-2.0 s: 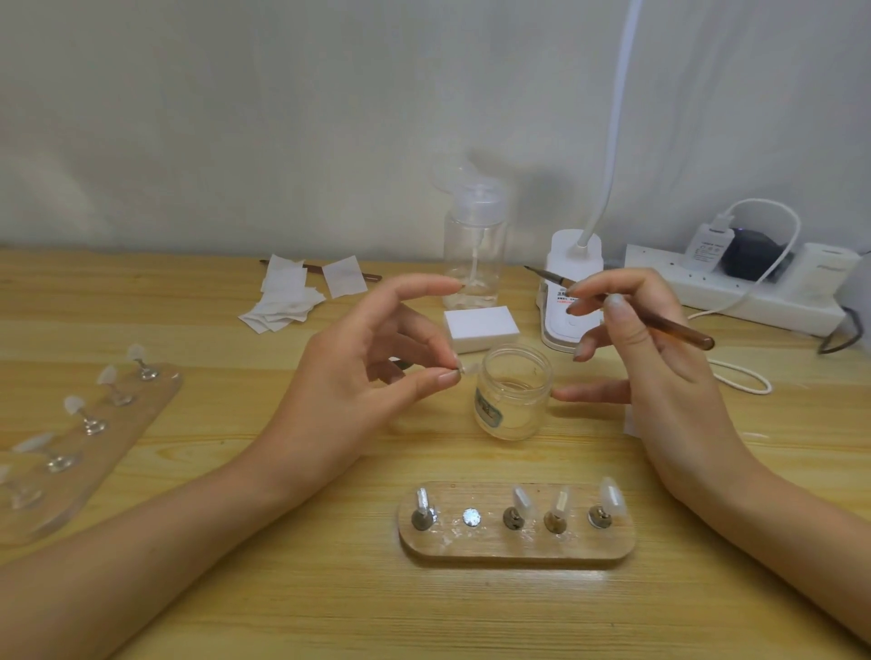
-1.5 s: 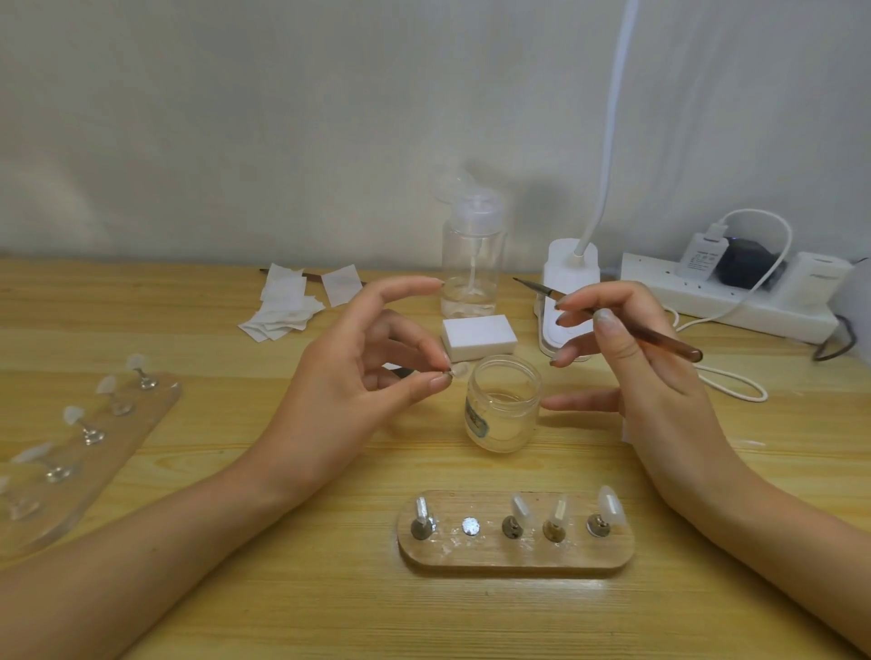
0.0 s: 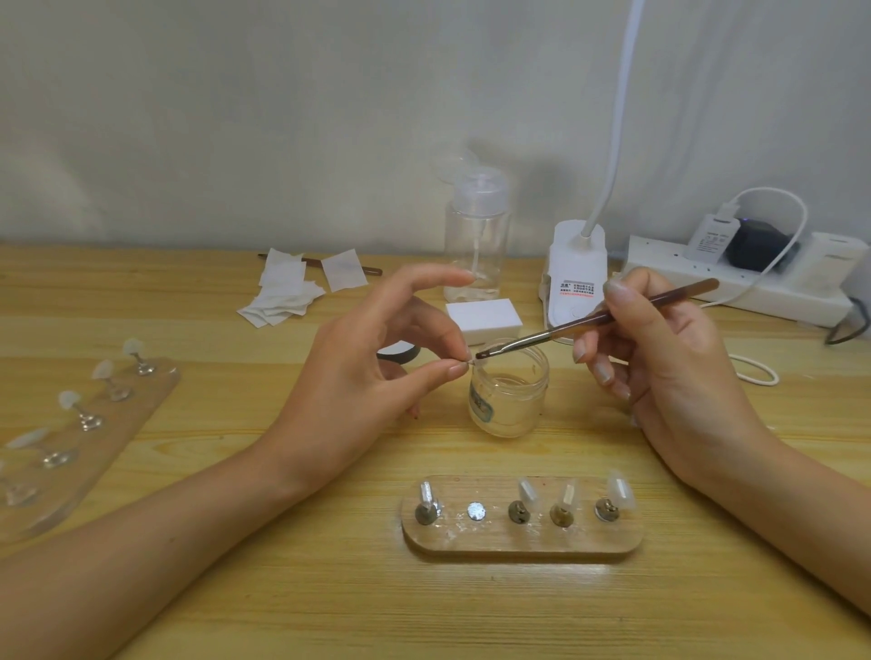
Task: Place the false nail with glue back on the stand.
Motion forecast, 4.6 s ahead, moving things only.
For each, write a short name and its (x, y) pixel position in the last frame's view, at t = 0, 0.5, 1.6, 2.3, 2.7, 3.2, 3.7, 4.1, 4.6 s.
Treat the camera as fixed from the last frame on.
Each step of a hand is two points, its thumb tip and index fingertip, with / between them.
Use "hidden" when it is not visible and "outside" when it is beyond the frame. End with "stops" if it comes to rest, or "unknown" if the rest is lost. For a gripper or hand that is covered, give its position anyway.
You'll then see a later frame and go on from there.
brown-handled nail brush: (599, 318) (609, 322) (620, 312) (620, 317) (619, 316) (628, 310) (624, 312) (624, 312) (618, 320)
left hand: (464, 360)/(471, 276) (466, 357)/(469, 286) (469, 356)/(473, 289) (468, 360)/(473, 288) (471, 366)/(470, 288) (473, 367)/(468, 288) (476, 371)/(468, 289) (478, 372)/(470, 289) (480, 371)/(467, 296)
right hand: (610, 278)/(621, 314) (619, 283)/(624, 312) (628, 268)/(641, 310) (623, 275)/(626, 311) (622, 275)/(631, 312) (638, 267)/(645, 307) (629, 272)/(644, 309) (629, 271)/(642, 311) (614, 279)/(629, 319)

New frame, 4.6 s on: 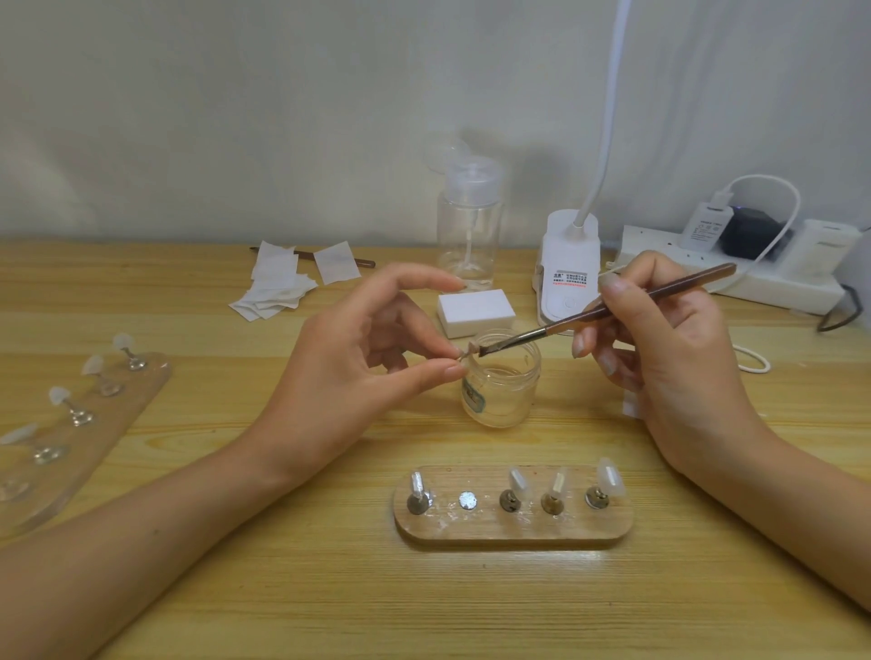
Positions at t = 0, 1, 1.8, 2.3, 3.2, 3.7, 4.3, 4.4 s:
false nail on metal holder: (468, 352) (470, 353) (470, 352) (435, 296) (474, 495) stops
false nail on metal holder: (513, 491) (513, 491) (513, 491) (513, 491) (513, 491) (514, 490) (485, 420) (436, 346)
left hand: (471, 362)/(458, 286) (459, 351)/(467, 285) (459, 351)/(463, 288) (436, 296)/(406, 215) (483, 492)/(488, 335) (526, 509)/(550, 354) (507, 412)/(523, 232) (470, 336)/(432, 165)
right hand: (605, 268)/(619, 308) (606, 266)/(616, 307) (614, 259)/(627, 302) (615, 265)/(629, 301) (613, 266)/(625, 300) (618, 262)/(624, 300) (608, 272)/(611, 317) (593, 276)/(604, 326)

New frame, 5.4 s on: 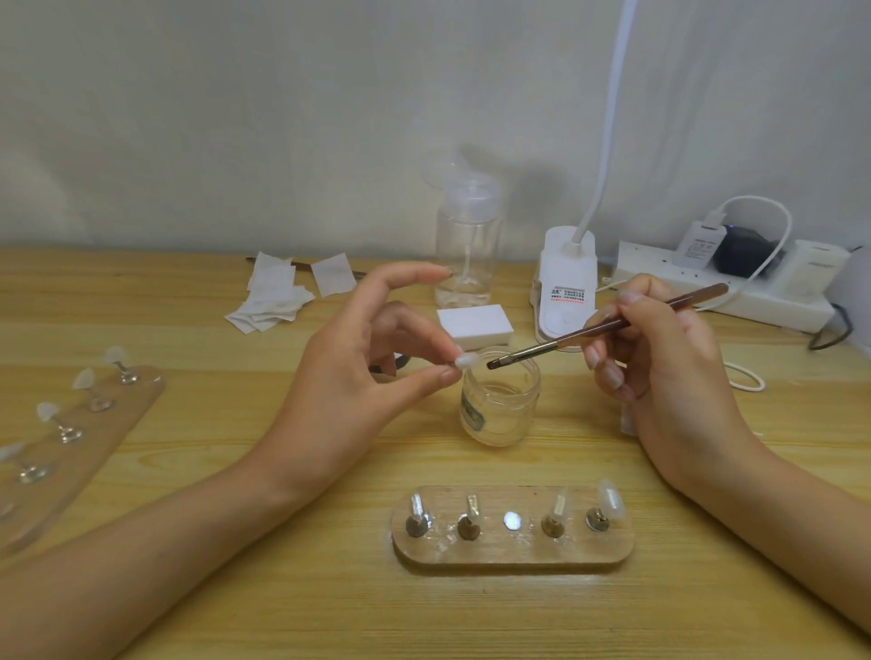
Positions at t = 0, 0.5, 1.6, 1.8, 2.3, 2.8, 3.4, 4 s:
left hand: (472, 365)/(452, 271) (466, 375)/(460, 294) (470, 379)/(466, 299) (472, 381)/(464, 297) (479, 393)/(467, 303) (485, 398)/(468, 307) (480, 394)/(468, 307) (463, 379)/(463, 311)
right hand: (616, 292)/(619, 326) (599, 284)/(609, 326) (616, 286)/(623, 324) (612, 281)/(618, 327) (621, 282)/(627, 324) (601, 285)/(616, 331) (606, 282)/(615, 327) (584, 298)/(592, 340)

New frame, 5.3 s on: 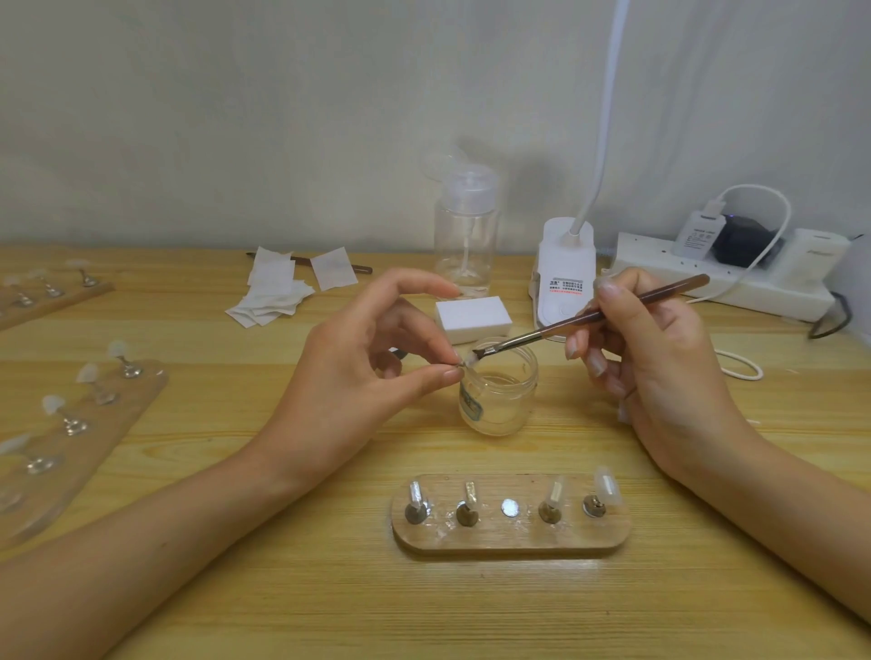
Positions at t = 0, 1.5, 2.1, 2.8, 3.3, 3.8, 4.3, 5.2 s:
left hand: (462, 365)/(457, 293) (462, 358)/(459, 294) (464, 358)/(461, 294) (462, 363)/(457, 296) (463, 369)/(458, 301) (467, 369)/(458, 303) (474, 377)/(461, 306) (473, 381)/(466, 306)
right hand: (605, 275)/(599, 308) (607, 273)/(606, 311) (608, 275)/(606, 312) (609, 271)/(616, 310) (600, 272)/(607, 314) (608, 265)/(614, 312) stops

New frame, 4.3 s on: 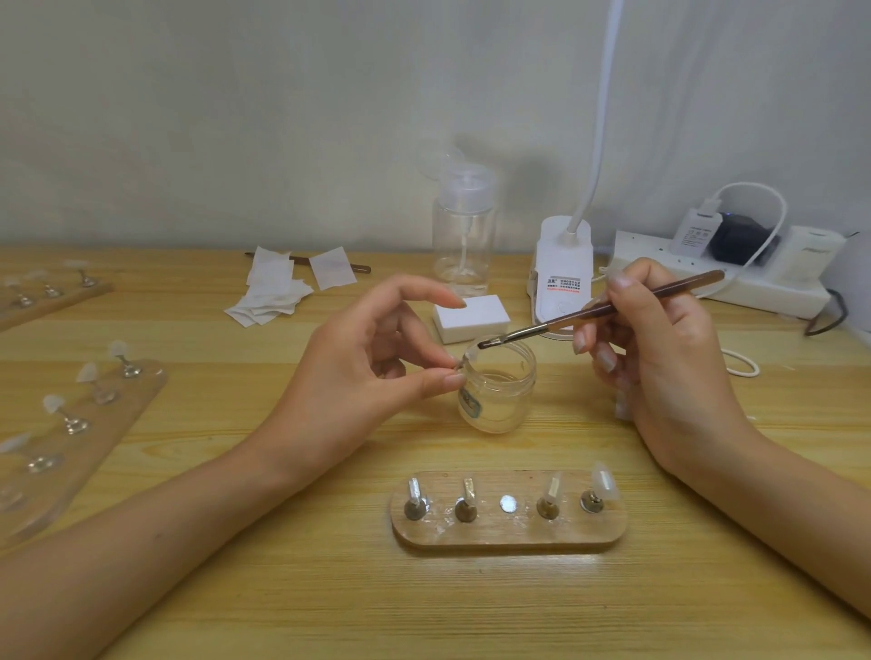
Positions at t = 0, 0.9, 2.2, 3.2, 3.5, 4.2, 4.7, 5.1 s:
left hand: (472, 375)/(459, 303) (471, 378)/(464, 303) (465, 363)/(468, 301) stops

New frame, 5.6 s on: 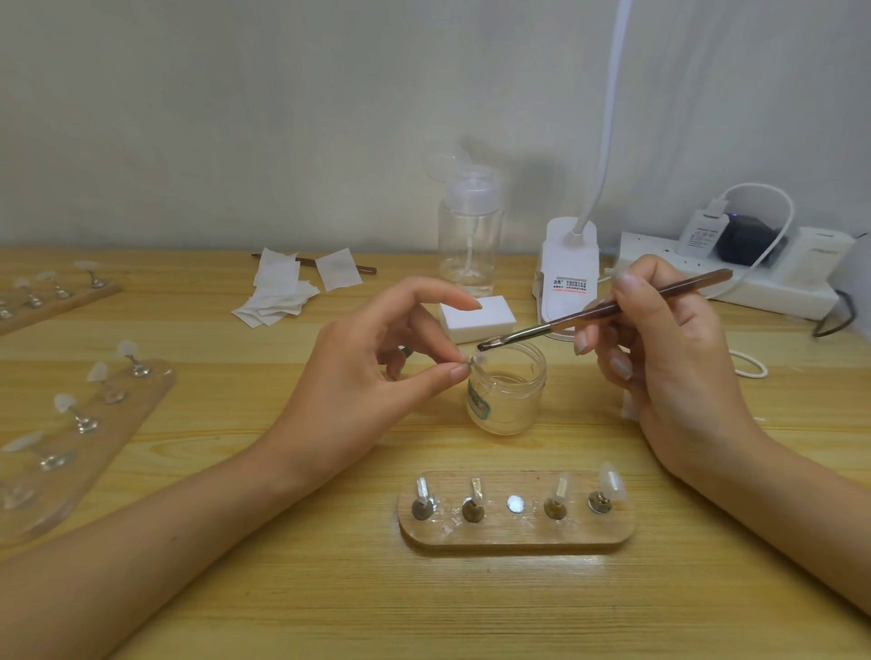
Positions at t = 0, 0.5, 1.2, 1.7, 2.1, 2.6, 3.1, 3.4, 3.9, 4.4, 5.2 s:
brown-handled nail brush: (606, 310) (609, 314) (613, 314) (614, 316) (610, 314) (619, 309) (624, 306) (637, 305) hidden hidden hidden
false nail on metal holder: (474, 359) (474, 359) (475, 359) (474, 360) (473, 360) (470, 361) (454, 325) (508, 352) hidden hidden hidden
left hand: (472, 362)/(476, 305) (473, 362)/(476, 307) (469, 362)/(476, 307) (471, 359)/(475, 301) (469, 362)/(473, 303) (470, 363)/(467, 308) (457, 330)/(448, 263) (537, 362)/(515, 188) unknown
right hand: (615, 266)/(623, 310) (615, 271)/(619, 309) (614, 274)/(618, 312) (615, 273)/(623, 312) (616, 275)/(616, 311) (629, 261)/(628, 308) (632, 268)/(639, 304) (639, 267)/(647, 304) unknown

